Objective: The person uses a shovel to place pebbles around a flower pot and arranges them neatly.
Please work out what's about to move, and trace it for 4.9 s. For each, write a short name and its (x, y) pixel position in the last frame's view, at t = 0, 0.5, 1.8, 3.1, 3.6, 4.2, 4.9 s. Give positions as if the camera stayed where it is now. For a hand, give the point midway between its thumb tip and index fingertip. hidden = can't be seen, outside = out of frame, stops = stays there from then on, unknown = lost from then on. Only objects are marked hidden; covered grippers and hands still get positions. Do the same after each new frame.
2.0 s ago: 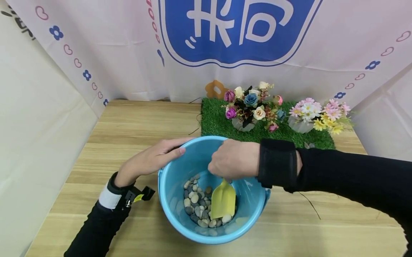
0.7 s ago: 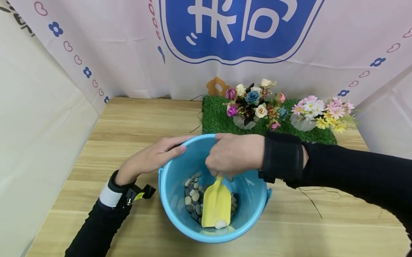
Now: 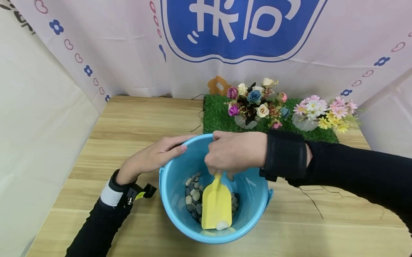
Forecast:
yellow plastic shovel: (217, 201) (219, 200) (230, 181) (294, 142) (312, 138) (322, 145) (329, 147)
white oval pebble: (222, 226) (224, 225) (231, 207) (285, 154) (302, 144) (332, 149) (334, 150)
right hand: (219, 180) (218, 178) (240, 157) (302, 130) (324, 133) (336, 145) (344, 149)

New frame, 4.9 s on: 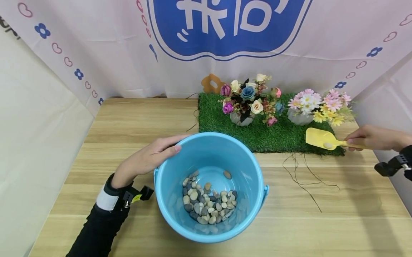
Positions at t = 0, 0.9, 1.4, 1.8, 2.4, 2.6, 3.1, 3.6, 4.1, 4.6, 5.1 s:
yellow plastic shovel: (325, 141) (326, 142) (325, 139) (325, 136) (285, 123) (268, 128) (223, 151) (209, 159) (207, 166) (211, 171) (211, 176)
white oval pebble: (328, 145) (299, 142) (299, 142) (299, 142) (299, 142) (299, 142) hidden hidden hidden hidden hidden

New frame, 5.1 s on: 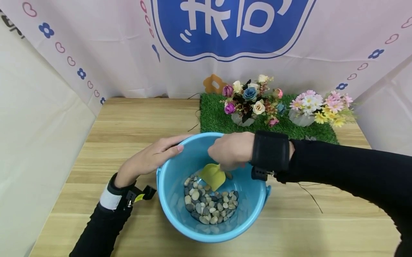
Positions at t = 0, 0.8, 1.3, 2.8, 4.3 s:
yellow plastic shovel: (213, 176) (210, 181) (209, 181) (200, 188) (202, 194)
tan oval pebble: hidden hidden hidden (184, 195) (182, 205)
right hand: (217, 170) (221, 173) (219, 173) (215, 179) (220, 180)

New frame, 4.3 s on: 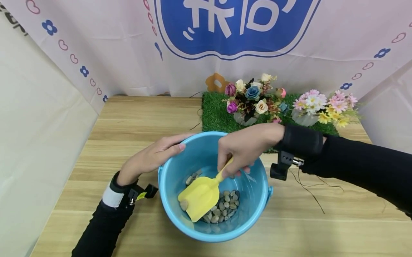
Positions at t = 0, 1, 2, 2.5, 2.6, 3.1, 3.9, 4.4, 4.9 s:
yellow plastic shovel: (203, 193) (223, 168) (297, 131) (313, 138) (314, 138) (318, 143) (316, 144) (323, 143) (329, 132)
tan oval pebble: (184, 204) (196, 174) (272, 123) (292, 128) (295, 129) (298, 135) (297, 140) stops
right hand: (222, 180) (243, 158) (319, 136) (329, 144) (331, 145) (333, 147) (331, 145) (335, 143) (349, 131)

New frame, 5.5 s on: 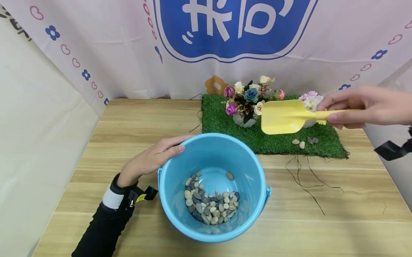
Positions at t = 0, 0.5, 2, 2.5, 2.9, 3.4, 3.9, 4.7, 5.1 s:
yellow plastic shovel: (294, 116) (233, 144) (209, 176) (210, 177) (211, 179) (210, 181) (207, 184) (205, 186) (202, 189)
right hand: (318, 119) (250, 139) (214, 160) (208, 164) (211, 166) (209, 167) (209, 170) (211, 172) (210, 176)

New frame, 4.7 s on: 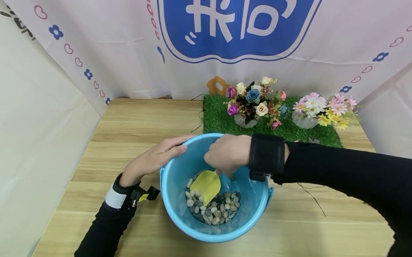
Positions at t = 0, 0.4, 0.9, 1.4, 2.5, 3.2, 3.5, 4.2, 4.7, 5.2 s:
yellow plastic shovel: (207, 186) (204, 189) (204, 195) (207, 196) (209, 199) (228, 158) (250, 144) (300, 128) (315, 138) (311, 144)
pair of pale pebbles: hidden (195, 206) (195, 207) (197, 211) (196, 216) (208, 171) (229, 153) (277, 128) (294, 136) (292, 142)
right hand: (213, 173) (212, 176) (217, 182) (223, 180) (229, 179) (250, 150) (273, 139) (319, 131) (333, 144) (322, 147)

